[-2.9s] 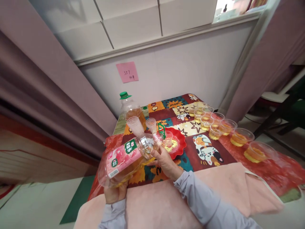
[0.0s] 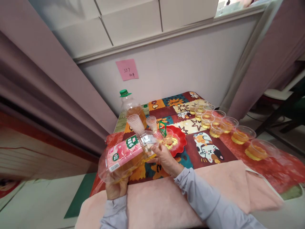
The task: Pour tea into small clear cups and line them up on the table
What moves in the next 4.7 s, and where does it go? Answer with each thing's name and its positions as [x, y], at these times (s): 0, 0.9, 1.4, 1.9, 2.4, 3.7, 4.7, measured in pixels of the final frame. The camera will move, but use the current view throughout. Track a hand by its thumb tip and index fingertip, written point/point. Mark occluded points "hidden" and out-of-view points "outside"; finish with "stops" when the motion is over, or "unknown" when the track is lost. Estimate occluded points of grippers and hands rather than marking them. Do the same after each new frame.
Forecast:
right hand: [152, 145]/[150, 142] [151, 145]/[150, 142] [151, 145]/[149, 141] [150, 145]/[149, 142] [151, 146]/[149, 142] [140, 151]/[152, 132] unknown

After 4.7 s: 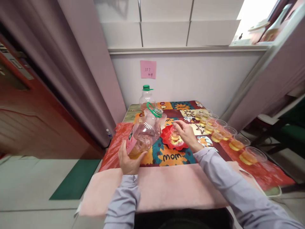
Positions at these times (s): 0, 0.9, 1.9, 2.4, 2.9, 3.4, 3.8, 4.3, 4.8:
small clear plastic cup: hidden [179, 128] [226, 141] hidden hidden hidden hidden [227, 144] [227, 144]
small clear plastic cup: [163, 119] [163, 119] [163, 119] [163, 119] [162, 118] [164, 115] [167, 107] [176, 133] [175, 132]

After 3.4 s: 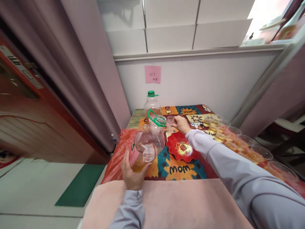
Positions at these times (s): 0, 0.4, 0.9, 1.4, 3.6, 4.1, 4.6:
open tea bottle with pink label and green handle: [147, 144] [149, 143] [151, 145] [152, 146] [150, 149] [153, 147] [154, 146]
small clear plastic cup: [171, 122] [173, 114] [184, 142] [182, 140] [185, 140] stops
left hand: [149, 161]/[128, 151] [150, 161]/[128, 151] [152, 161]/[131, 150] [153, 162]/[133, 150] [126, 151]/[129, 146] [130, 148]/[132, 143] [133, 145]/[134, 141]
right hand: [172, 125]/[173, 123] [177, 116]/[177, 117] [187, 144]/[184, 143] [181, 144]/[185, 129] [174, 137]/[166, 136] [178, 138]/[169, 139] [179, 137]/[170, 137]

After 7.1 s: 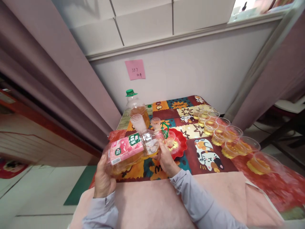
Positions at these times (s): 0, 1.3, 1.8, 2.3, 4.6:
left hand: [107, 152]/[111, 146] [106, 153]/[110, 146] [107, 153]/[110, 146] [106, 154]/[110, 147] [110, 160]/[118, 148]

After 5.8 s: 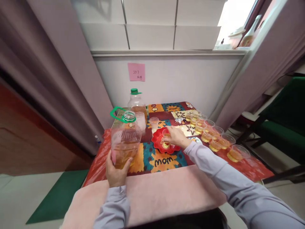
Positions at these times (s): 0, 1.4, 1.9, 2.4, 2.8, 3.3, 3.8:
small clear plastic cup: [166, 135] [181, 114] [180, 115] [181, 118] stops
small clear plastic cup: [154, 124] [154, 124] [154, 124] [154, 124] [153, 124] [159, 116] [167, 137]
right hand: [164, 139]/[166, 127] [180, 115]/[182, 109] [179, 115]/[183, 111] [157, 125]/[155, 122] [155, 124]/[156, 124] [162, 119]/[162, 118] [172, 138]/[168, 133]

